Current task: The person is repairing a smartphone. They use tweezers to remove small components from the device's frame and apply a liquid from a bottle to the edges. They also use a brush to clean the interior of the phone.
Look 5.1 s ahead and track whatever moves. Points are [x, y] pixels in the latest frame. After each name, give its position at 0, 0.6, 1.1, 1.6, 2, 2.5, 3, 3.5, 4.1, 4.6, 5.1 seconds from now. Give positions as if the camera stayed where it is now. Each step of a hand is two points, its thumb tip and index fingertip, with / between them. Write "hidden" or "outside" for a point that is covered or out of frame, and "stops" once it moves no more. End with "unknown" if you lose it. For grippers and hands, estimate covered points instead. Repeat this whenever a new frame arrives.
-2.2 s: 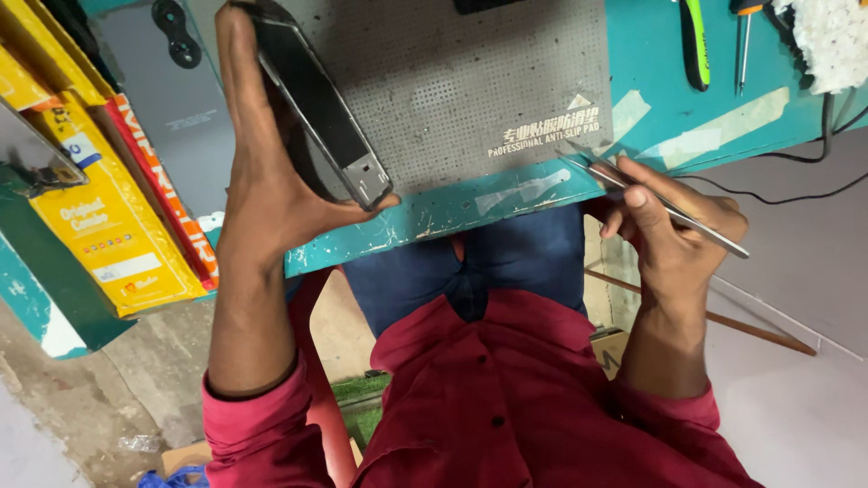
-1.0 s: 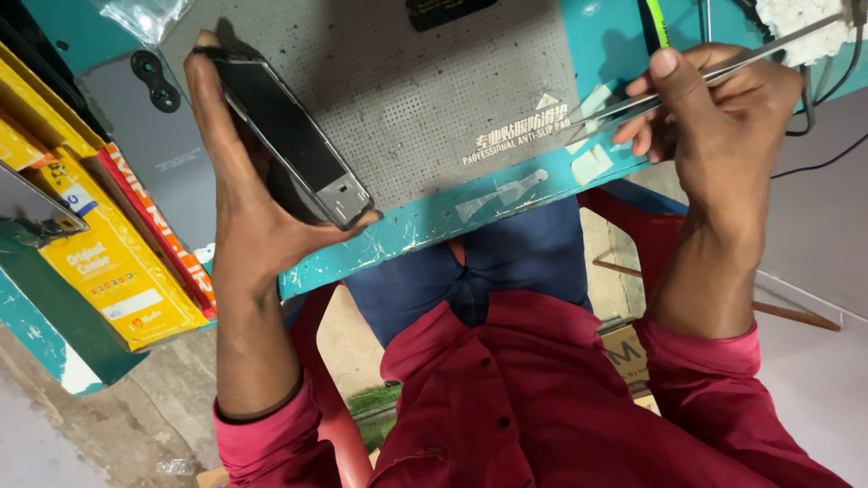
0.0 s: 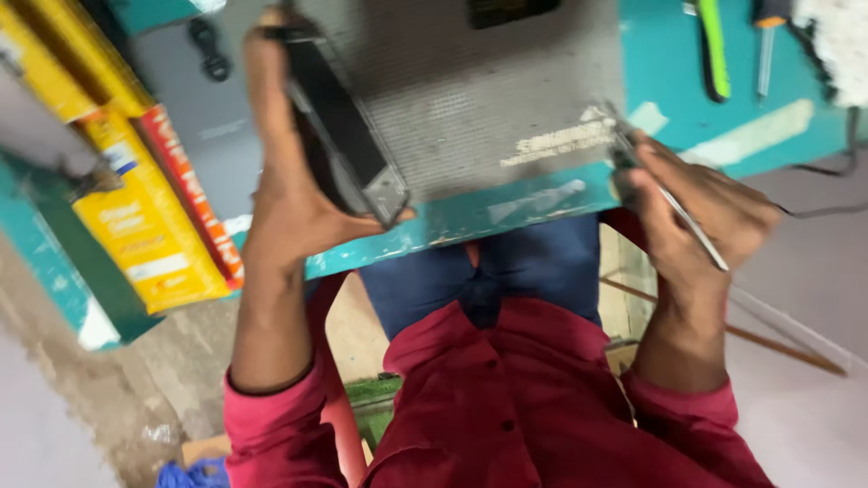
smartphone frame without screen: [339, 125] [346, 118] [344, 133] [341, 172] [346, 171] [337, 179] [338, 179] [342, 180] [346, 175] stops
metal tweezers: [665, 190] [527, 227] [479, 234] [507, 233] outside outside [364, 18] [364, 24] [387, 33] [353, 36] [357, 32]
left hand: [411, 216]/[262, 55] [411, 209]/[264, 58] [413, 233]/[275, 51] [400, 266]/[272, 90] [404, 265]/[275, 94] [396, 268]/[265, 105] [398, 268]/[264, 106] [400, 268]/[269, 112] [406, 264]/[273, 107] stops
right hand: [638, 162]/[653, 146] [493, 216]/[500, 197] [451, 234]/[450, 206] [451, 216]/[451, 186] [356, 48]/[360, 13] [347, 36]/[337, 18] [324, 63]/[320, 43] [325, 76]/[330, 50] [328, 77]/[340, 63] [328, 76]/[340, 53] [344, 86]/[358, 75]

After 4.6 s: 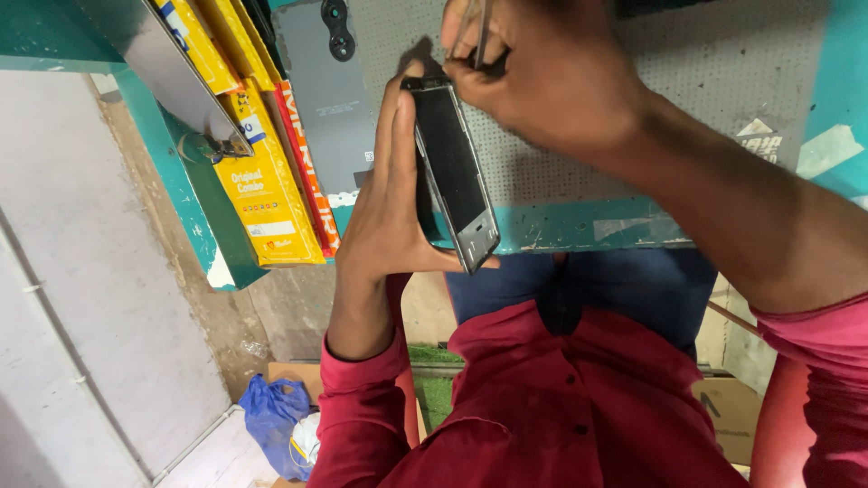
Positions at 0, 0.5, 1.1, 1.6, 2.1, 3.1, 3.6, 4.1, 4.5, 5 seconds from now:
smartphone frame without screen: [452, 171] [452, 172] [450, 168] [447, 181] [440, 193] [438, 153] [441, 144] [441, 148] [428, 128] [427, 132]
metal tweezers: [483, 24] [488, 19] [491, 26] [476, 43] [500, 54] [533, 28] [532, 51] [554, 115] [506, 84] [537, 114]
left hand: [496, 263]/[399, 96] [497, 266]/[395, 96] [495, 265]/[392, 92] [495, 268]/[387, 101] [491, 276]/[375, 101] [495, 244]/[370, 70] [497, 232]/[378, 68] [503, 237]/[378, 70] [497, 214]/[364, 70] [495, 222]/[359, 70]
right hand: [449, 66]/[466, 43] [463, 77]/[481, 65] [457, 85]/[467, 63] [451, 103]/[455, 72] [458, 144]/[462, 109] [468, 119]/[478, 94] [478, 131]/[485, 113] [500, 191]/[508, 176] [480, 138]/[485, 122] [491, 184]/[499, 167]

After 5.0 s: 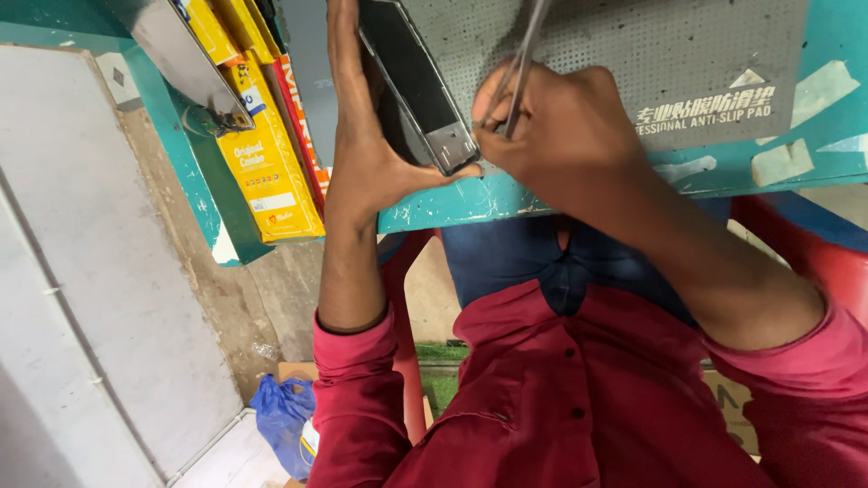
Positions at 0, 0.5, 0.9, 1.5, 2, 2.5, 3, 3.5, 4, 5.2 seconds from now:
smartphone frame without screen: [414, 81] [410, 98] [421, 136] [421, 204] [408, 147] [410, 139] [413, 135] [412, 146] [445, 172] [450, 185]
metal tweezers: [523, 57] [541, 63] [545, 77] [530, 77] outside [509, 25] [549, 67] [535, 33] [540, 45] [566, 112]
left hand: [486, 181]/[342, 11] [484, 189]/[331, 52] [489, 201]/[329, 79] [482, 254]/[383, 252] [475, 197]/[397, 202] [482, 181]/[393, 181] [484, 174]/[388, 175] [461, 204]/[361, 165] [479, 240]/[395, 181] [484, 245]/[408, 187]
right hand: [479, 135]/[487, 116] [489, 147]/[493, 133] [494, 152]/[503, 129] [477, 145]/[489, 119] [449, 79]/[455, 62] [462, 90]/[472, 73] [489, 139]/[495, 123] [486, 123]/[487, 110] [499, 146]/[496, 122] [489, 217]/[495, 198]

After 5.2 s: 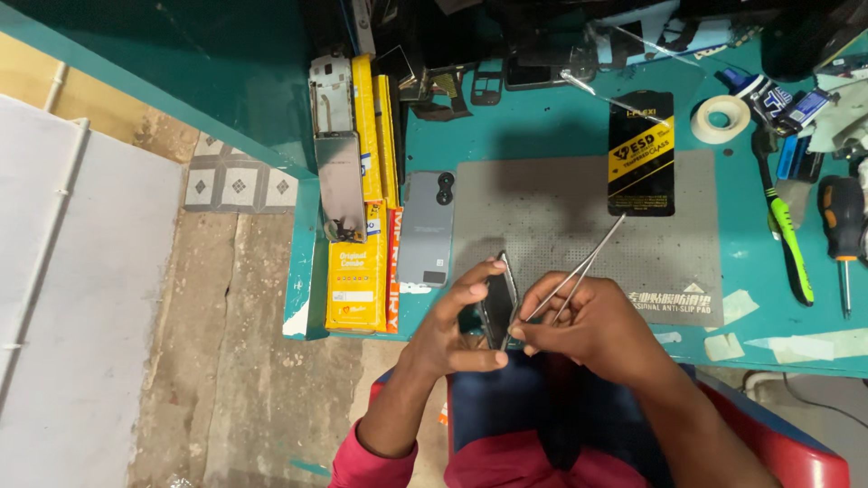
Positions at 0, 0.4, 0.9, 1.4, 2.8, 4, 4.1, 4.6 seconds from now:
smartphone frame without screen: [498, 304] [493, 304] [497, 307] [483, 291] [455, 293] [441, 269] [440, 271] [464, 264]
metal tweezers: [578, 275] [554, 255] [573, 283] [621, 223] [554, 191] [542, 214] stops
green and black toothbrush: [780, 214] [780, 214] [780, 214] [780, 214] [780, 214] [780, 214] [780, 214] [749, 212]
left hand: [504, 362]/[481, 291] [507, 359]/[484, 287] [506, 360]/[483, 290] [514, 333]/[454, 275] [400, 309]/[478, 219] [398, 257]/[457, 223] [399, 255]/[457, 225] [422, 245]/[480, 220]
right hand: [520, 332]/[525, 321] [521, 299]/[525, 291] [516, 352]/[521, 337] [547, 269]/[554, 257] [561, 223]/[572, 202] [829, 149]/[817, 158] [821, 167]/[808, 171] [752, 256]/[759, 246]

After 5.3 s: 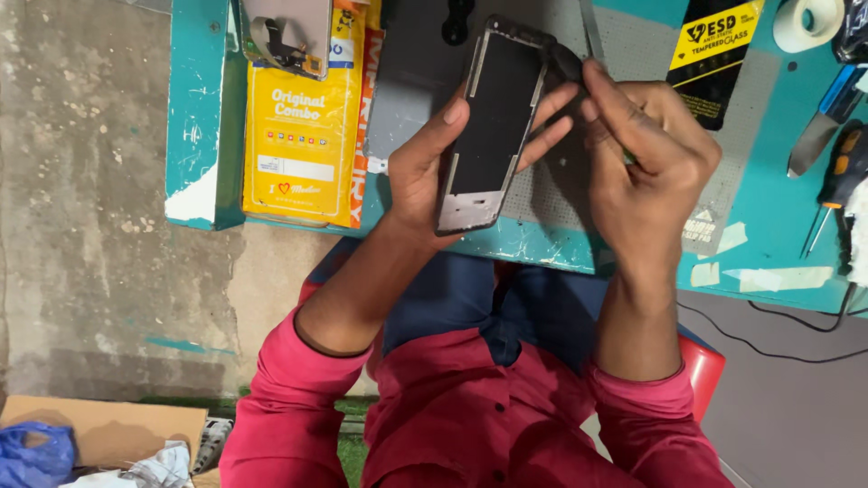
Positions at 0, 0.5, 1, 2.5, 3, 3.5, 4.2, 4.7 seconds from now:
smartphone frame without screen: [494, 125] [492, 127] [478, 121] [492, 132] [510, 150] [508, 159] [502, 158] [501, 159]
green and black toothbrush: [627, 152] [559, 262] [483, 268] [582, 115] [638, 33] [724, 41] [722, 83] [734, 90]
left hand: [453, 103]/[514, 73] [445, 100]/[529, 56] [439, 82]/[509, 69] [455, 83]/[517, 97] [427, 73]/[549, 117] [469, 81]/[574, 118] [491, 102]/[564, 84] [486, 112]/[553, 85]
right hand: [593, 112]/[591, 78] [549, 231]/[524, 209] [505, 246]/[482, 234] [534, 138]/[487, 124] [594, 77]/[556, 71] [672, 70]/[634, 62] [678, 105]/[635, 98] [682, 120]/[648, 109]

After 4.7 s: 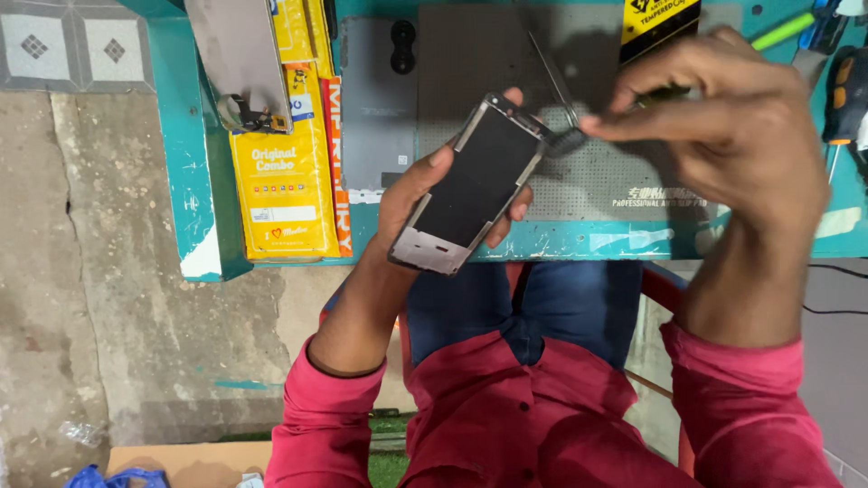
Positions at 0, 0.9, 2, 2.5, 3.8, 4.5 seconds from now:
smartphone frame without screen: [471, 184] [513, 189] [553, 162] [552, 165] [558, 174] [553, 176]
green and black toothbrush: [685, 84] [627, 161] [647, 156] stops
left hand: [442, 146]/[513, 105] [451, 153]/[531, 123] [482, 149]/[566, 167] [481, 155]/[559, 184] [481, 178]/[538, 202] [485, 168]/[559, 191]
right hand: [644, 119]/[601, 116] [579, 153]/[577, 143] [611, 152]/[607, 159] [610, 158]/[606, 166] [618, 159]/[607, 174] [613, 160]/[605, 175]

